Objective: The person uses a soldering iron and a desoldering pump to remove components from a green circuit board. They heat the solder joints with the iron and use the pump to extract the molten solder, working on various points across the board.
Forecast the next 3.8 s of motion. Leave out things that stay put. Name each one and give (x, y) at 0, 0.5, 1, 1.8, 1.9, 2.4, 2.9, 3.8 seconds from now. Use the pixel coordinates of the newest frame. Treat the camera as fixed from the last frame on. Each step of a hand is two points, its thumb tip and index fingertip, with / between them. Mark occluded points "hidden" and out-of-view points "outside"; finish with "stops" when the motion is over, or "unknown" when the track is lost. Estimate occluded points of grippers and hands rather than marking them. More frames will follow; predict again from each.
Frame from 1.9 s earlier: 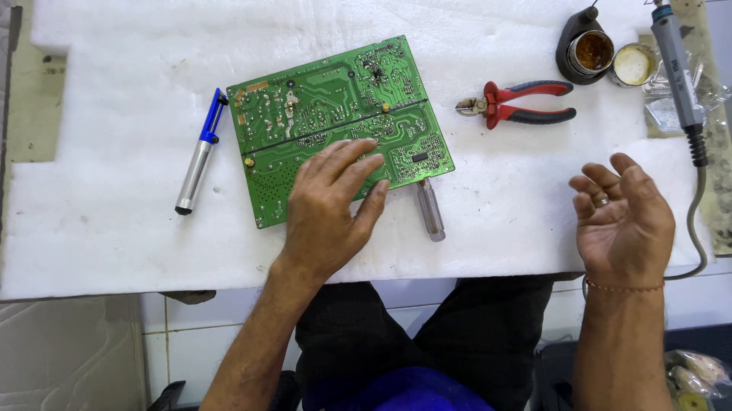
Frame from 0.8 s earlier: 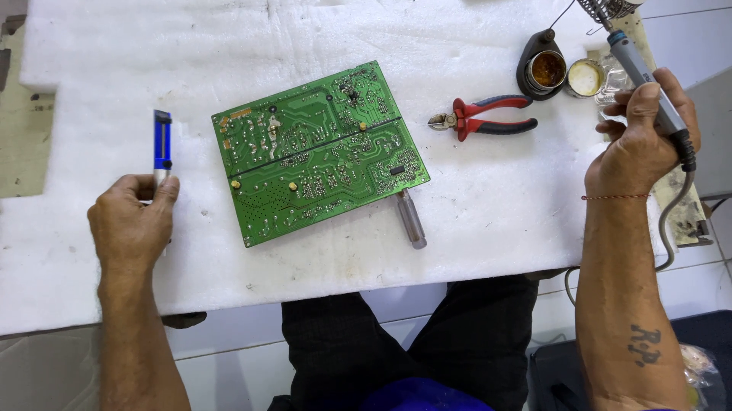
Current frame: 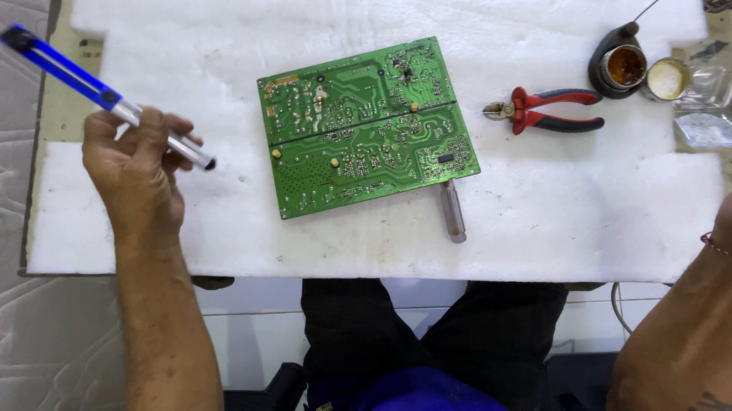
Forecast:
blue and silver desoldering pump: (120, 107) (312, 38) (343, 67) (362, 61) (367, 61) (336, 23) (355, 24) (376, 36)
grey soldering iron: (709, 68) (596, 75) (570, 88) (550, 112) (549, 112) (561, 109) (555, 113) (546, 120)
left hand: (154, 104)/(135, 114) (349, 38)/(336, 25) (375, 67)/(358, 53) (398, 67)/(379, 57) (402, 68)/(380, 55) outside/(365, 57) outside/(380, 38) (404, 29)/(400, 25)

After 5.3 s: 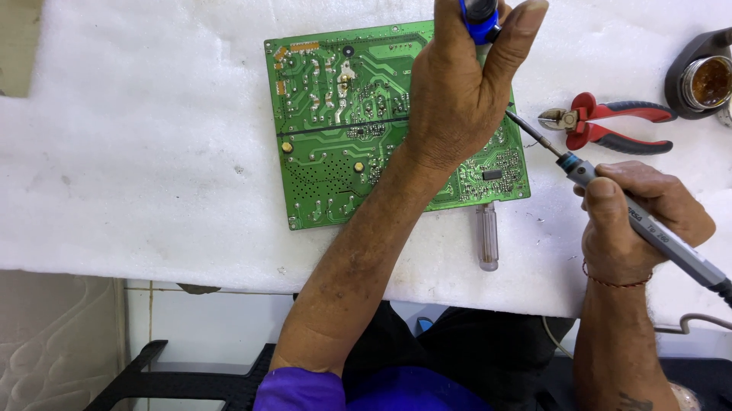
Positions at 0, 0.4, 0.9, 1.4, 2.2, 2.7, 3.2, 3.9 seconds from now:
grey soldering iron: (612, 196) (607, 193) (628, 186) (611, 192) (596, 201) (621, 177) stops
left hand: (530, 25)/outside (525, 22)/outside (519, 20)/outside (524, 20)/outside (527, 18)/outside (530, 19)/(492, 5) (537, 27)/outside (528, 29)/(495, 16)
right hand: (600, 180)/(607, 172) (588, 174)/(602, 172) (618, 169)/(626, 164) (591, 173)/(607, 173) (576, 182)/(593, 180) (612, 154)/(614, 172) (614, 153)/(618, 171) (609, 158)/(618, 171)

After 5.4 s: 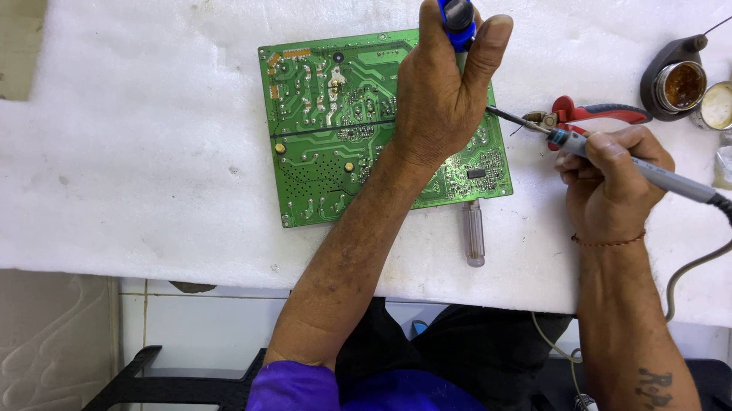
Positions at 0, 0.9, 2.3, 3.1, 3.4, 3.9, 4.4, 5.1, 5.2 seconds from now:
grey soldering iron: (606, 158) (602, 170) (563, 206) (588, 197) (590, 195) (601, 173) (602, 175) (615, 177) (612, 177)
left hand: (499, 34)/(471, 26) (484, 11)/(482, 13) (497, 27)/outside (496, 29)/outside (497, 29)/outside (495, 32)/outside (501, 33)/outside (509, 39)/outside (508, 37)/outside
right hand: (594, 140)/(602, 160) (589, 149)/(594, 162) (534, 175)/(550, 182) (564, 175)/(581, 178) (568, 173)/(582, 173) (591, 152)/(596, 169) (590, 151)/(596, 166) (604, 154)/(608, 170) (602, 153)/(605, 168)

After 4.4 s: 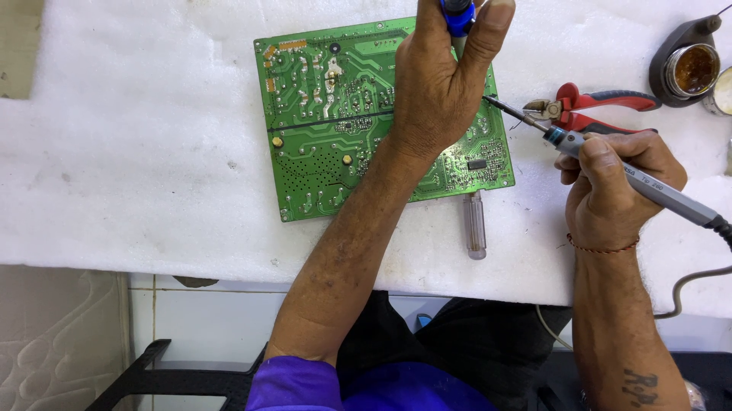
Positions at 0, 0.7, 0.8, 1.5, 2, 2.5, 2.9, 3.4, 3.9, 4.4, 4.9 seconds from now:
blue and silver desoldering pump: (459, 23) (467, 24) (464, 24) (437, 15) (453, 23) (458, 24) (455, 24) (446, 20) stops
grey soldering iron: (606, 164) (620, 166) (617, 166) (607, 165) (549, 208) (544, 211) (581, 190) (628, 110) (625, 132) (622, 136) (620, 140)
left hand: (498, 18)/outside (506, 24)/outside (505, 22)/outside (472, 10)/outside (489, 19)/outside (494, 18)/outside (491, 19)/outside (480, 9)/outside stops
right hand: (593, 139)/(600, 156) (608, 143)/(613, 159) (606, 141)/(610, 158) (594, 142)/(600, 156) (524, 176)/(537, 182) (517, 182)/(530, 179) (557, 171)/(569, 161) (612, 99)/(615, 117) (608, 118)/(614, 134) (602, 121)/(608, 134) (601, 126)/(599, 135)

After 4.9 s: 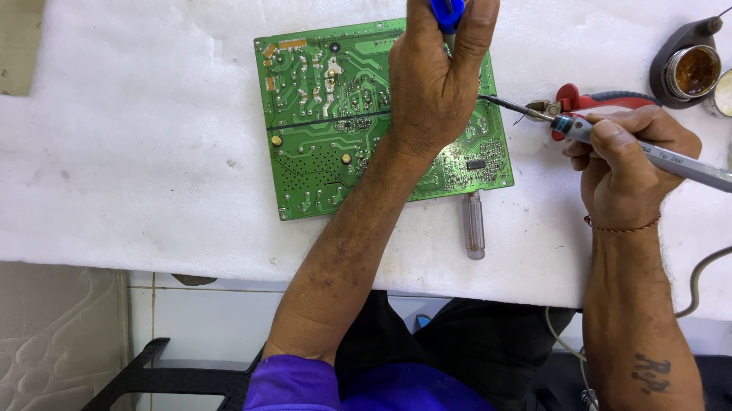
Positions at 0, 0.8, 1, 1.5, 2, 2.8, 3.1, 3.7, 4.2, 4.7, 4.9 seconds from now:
grey soldering iron: (620, 142) (585, 192) (604, 170) (604, 165) (609, 161) (629, 106) (630, 102) (633, 92) stops
left hand: (483, 11)/outside (484, 15)/(471, 3) (483, 16)/outside (484, 12)/outside (486, 11)/outside (479, 11)/outside (478, 10)/outside (475, 11)/outside (472, 8)/outside (474, 7)/outside (472, 6)/outside
right hand: (601, 127)/(599, 136) (559, 162)/(565, 165) (578, 144)/(584, 144) (582, 143)/(591, 148) (584, 141)/(585, 138) (610, 94)/(618, 115) (609, 90)/(615, 111) (613, 84)/(616, 105) stops

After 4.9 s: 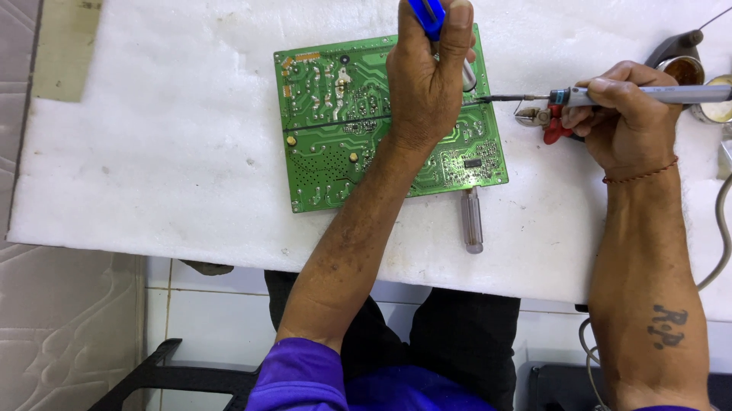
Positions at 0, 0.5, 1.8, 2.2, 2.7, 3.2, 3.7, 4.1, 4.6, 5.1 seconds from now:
blue and silver desoldering pump: (432, 29) (436, 30) (437, 26) (438, 27) (438, 31) (439, 29) (442, 56) (433, 37) (460, 37) (482, 60)
grey soldering iron: (615, 96) (618, 99) (618, 101) (617, 127) (616, 133) (614, 134) (615, 145) (615, 141) (611, 135) (604, 141)
left hand: (461, 18)/(456, 4) (463, 21)/outside (465, 18)/(461, 15) (466, 19)/(461, 15) (465, 20)/(460, 15) (463, 16)/(461, 17) outside/(449, 18) outside/(453, 44) outside/(472, 15) (485, 6)/(487, 15)
right hand: (594, 88)/(597, 105) (594, 91)/(595, 106) (594, 94)/(598, 109) (585, 115)/(588, 112) (587, 119)/(583, 116) (587, 119)/(585, 120) (580, 127)/(585, 134) (584, 126)/(585, 128) (584, 122)/(586, 125) (577, 124)/(589, 128)

